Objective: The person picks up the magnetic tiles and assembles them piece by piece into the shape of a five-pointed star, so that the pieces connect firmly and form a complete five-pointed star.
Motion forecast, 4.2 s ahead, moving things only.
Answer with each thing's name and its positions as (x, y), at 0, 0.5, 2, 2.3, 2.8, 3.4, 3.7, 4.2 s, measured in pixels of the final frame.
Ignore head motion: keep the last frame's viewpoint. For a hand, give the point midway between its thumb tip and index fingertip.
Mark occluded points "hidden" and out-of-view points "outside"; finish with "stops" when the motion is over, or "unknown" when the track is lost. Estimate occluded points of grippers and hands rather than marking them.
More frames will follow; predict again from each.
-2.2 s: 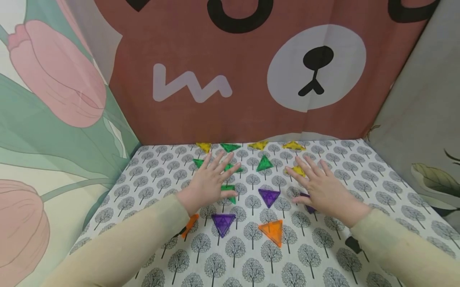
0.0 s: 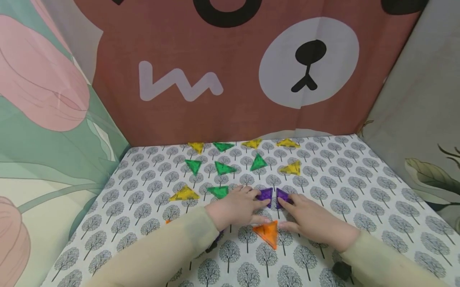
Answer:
orange triangular tile: (267, 233) (267, 233) (280, 224) (283, 219) (287, 212) (287, 208) stops
right hand: (280, 212) (275, 213) (283, 252) (288, 245) (291, 237) (291, 233) (291, 225) (293, 223)

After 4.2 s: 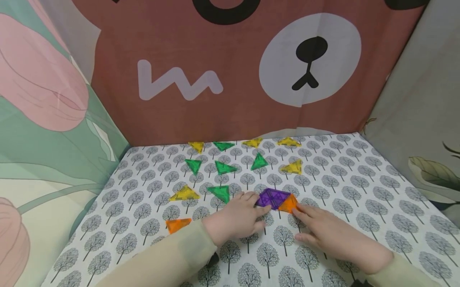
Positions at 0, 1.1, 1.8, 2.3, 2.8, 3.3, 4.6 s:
purple triangular tile: hidden (218, 224) (248, 222) (262, 215) stops
orange triangular tile: (177, 226) (177, 226) (177, 226) (177, 226) (177, 226) (177, 226) (191, 229)
left hand: (272, 215) (221, 243) (246, 240) (264, 233) (267, 231) (261, 233) (192, 243)

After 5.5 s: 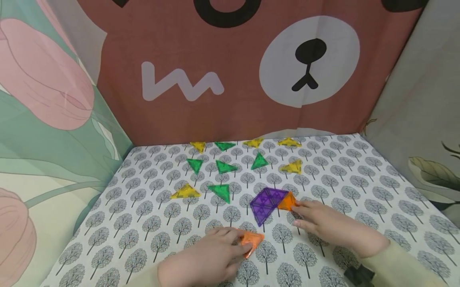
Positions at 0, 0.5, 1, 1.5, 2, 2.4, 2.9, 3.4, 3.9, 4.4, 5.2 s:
orange triangular tile: (252, 241) (273, 239) (286, 232) (291, 226) (294, 219) stops
left hand: (249, 255) (271, 253) (285, 246) (292, 238) (295, 234) (295, 232) (275, 217) (255, 215) (257, 215) (257, 216) (259, 217)
right hand: (294, 216) (294, 213) (297, 211) (301, 212) (304, 212) (304, 212) (301, 212) (314, 215) (308, 218) (305, 218) (304, 217)

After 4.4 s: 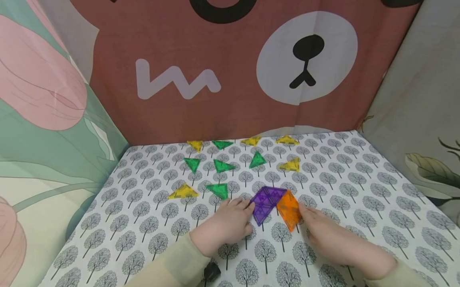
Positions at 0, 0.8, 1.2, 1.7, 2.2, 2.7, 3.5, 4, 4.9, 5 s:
orange triangular tile: (290, 216) (291, 216) (292, 217) hidden hidden hidden (283, 210) stops
yellow triangular tile: (183, 191) (183, 191) (183, 191) (187, 191) (187, 193) (189, 194) (203, 199) (205, 199) (210, 199) (210, 199)
left hand: (256, 215) (258, 216) (261, 222) (195, 199) (186, 191) (187, 193) (200, 199) (204, 201) stops
right hand: (304, 216) (303, 216) (302, 214) (269, 204) (238, 190) (234, 193) (232, 200) (231, 206) (230, 203) (230, 203)

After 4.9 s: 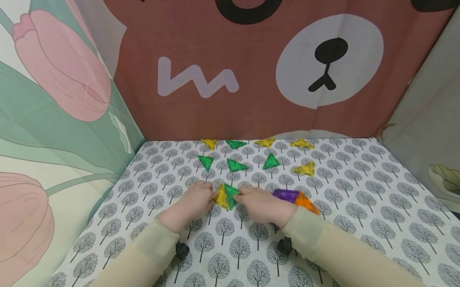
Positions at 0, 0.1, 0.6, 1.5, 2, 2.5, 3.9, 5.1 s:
green triangular tile: (206, 162) (206, 162) (206, 162) (206, 162) (207, 162) (208, 163) (212, 166) (214, 169)
green triangular tile: (236, 166) (236, 166) (236, 166) (236, 166) (235, 165) (231, 165) (234, 161) (224, 164)
left hand: (219, 199) (219, 199) (220, 197) (217, 192) (204, 162) (207, 165) (207, 171) (210, 169)
right hand: (243, 203) (243, 203) (239, 203) (239, 198) (243, 164) (231, 170) (238, 168) (231, 169)

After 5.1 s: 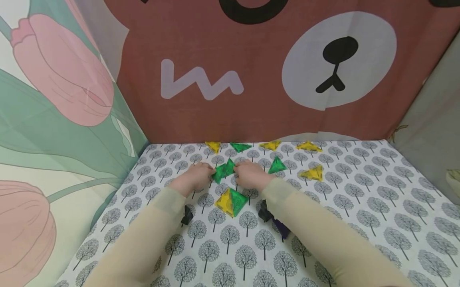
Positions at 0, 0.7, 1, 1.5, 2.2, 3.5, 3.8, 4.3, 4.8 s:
left hand: (215, 173) (215, 179) (215, 178) (216, 178) (214, 175) (282, 171) (282, 173) (276, 177) (274, 175)
right hand: (236, 173) (234, 176) (234, 177) (233, 179) (239, 175) (316, 182) stops

